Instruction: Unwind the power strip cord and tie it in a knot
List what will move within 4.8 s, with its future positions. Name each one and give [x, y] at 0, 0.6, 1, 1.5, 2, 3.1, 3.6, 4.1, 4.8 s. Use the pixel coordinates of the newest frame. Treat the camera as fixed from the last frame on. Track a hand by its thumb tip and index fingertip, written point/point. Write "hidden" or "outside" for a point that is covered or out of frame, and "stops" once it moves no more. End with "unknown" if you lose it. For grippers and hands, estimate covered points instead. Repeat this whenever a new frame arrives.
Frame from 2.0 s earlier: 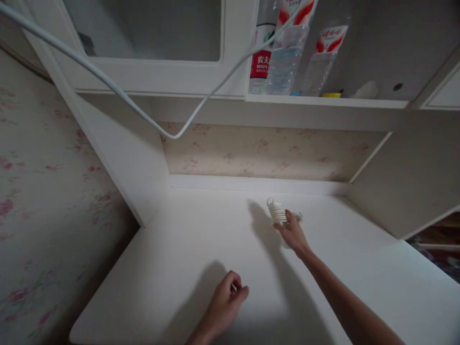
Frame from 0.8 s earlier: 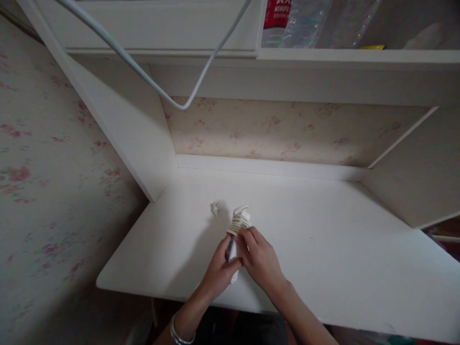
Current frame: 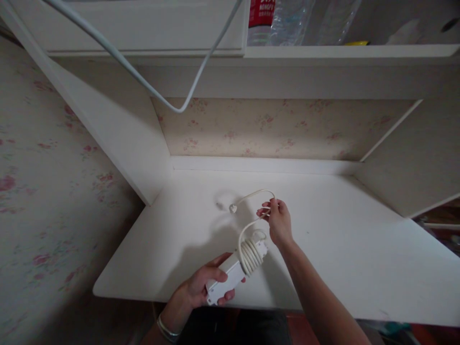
white power strip with cord: [234, 269] [201, 264] [190, 242] [175, 235] [192, 234] [193, 251] [164, 236] [128, 237] [161, 207]
left hand: [225, 279]/[238, 261] [184, 283]/[207, 259] [186, 251]/[197, 234] [169, 245]/[178, 225] [181, 243]/[196, 224] [171, 267]/[192, 244] [155, 245]/[161, 230] [128, 244]/[128, 233] [167, 216]/[160, 206]
right hand: [272, 198]/[269, 203] [299, 185]/[301, 186] [334, 190]/[333, 189] unknown

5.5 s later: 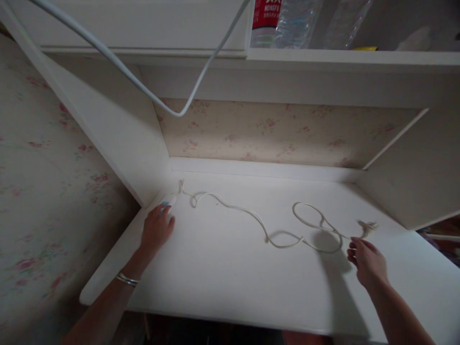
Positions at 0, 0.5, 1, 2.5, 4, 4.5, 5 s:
left hand: [173, 216]/[172, 207] [210, 210]/[203, 196] [230, 226]/[230, 225] [215, 241]/[223, 228] [193, 208]/[199, 203] [199, 203]/[198, 209] [197, 199]/[201, 196]
right hand: [348, 238]/[348, 239] [311, 243]/[310, 244] [307, 255]/[302, 249] [320, 237]/[319, 234] [279, 214]/[280, 214] [270, 218]/[267, 214] [266, 218]/[264, 216]

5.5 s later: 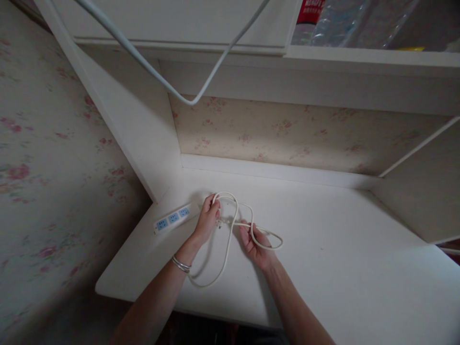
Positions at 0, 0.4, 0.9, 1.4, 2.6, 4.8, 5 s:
left hand: [220, 201]/[220, 196] [227, 208]/[230, 206] [227, 210]/[226, 211] [234, 206]/[233, 204] [203, 196]/[206, 197] [221, 193]/[223, 191] [231, 198]/[234, 184]

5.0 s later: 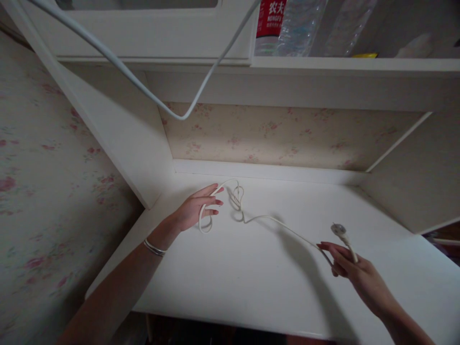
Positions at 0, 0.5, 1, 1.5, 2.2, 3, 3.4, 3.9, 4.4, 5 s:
left hand: [216, 200]/[220, 187] [249, 216]/[248, 215] unknown
right hand: [331, 252]/[323, 247] [268, 281]/[257, 283] [263, 243]/[253, 239] [271, 225]/[259, 228] unknown

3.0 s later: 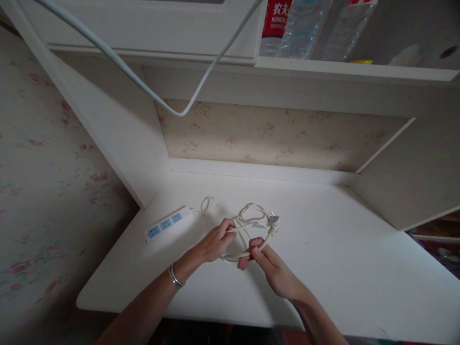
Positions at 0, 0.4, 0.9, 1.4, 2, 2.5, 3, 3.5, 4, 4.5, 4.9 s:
left hand: [234, 231]/[236, 230] [235, 238]/[241, 234] [233, 243]/[235, 230] [236, 239]/[242, 234] [206, 219]/[201, 228] [198, 205]/[193, 216] [211, 208]/[216, 201] [233, 222]/[237, 222] [243, 231]/[247, 224] [236, 223]/[242, 230] [230, 220]/[230, 234]
right hand: [256, 248]/[250, 254] [244, 227]/[239, 232] [255, 223]/[252, 226] [244, 242]/[241, 222] [317, 235]/[315, 240] unknown

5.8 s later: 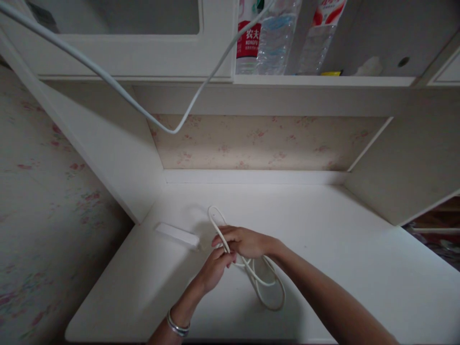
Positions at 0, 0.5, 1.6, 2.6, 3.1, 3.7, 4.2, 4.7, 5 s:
white power strip with cord: [178, 234] [178, 235] [177, 236] [173, 233] [177, 238] [165, 242] [163, 241] stops
left hand: [234, 254]/[233, 262] [231, 257]/[235, 262] [218, 256]/[221, 264] [225, 248]/[232, 238] unknown
right hand: [227, 250]/[213, 250] [248, 230]/[246, 232] unknown

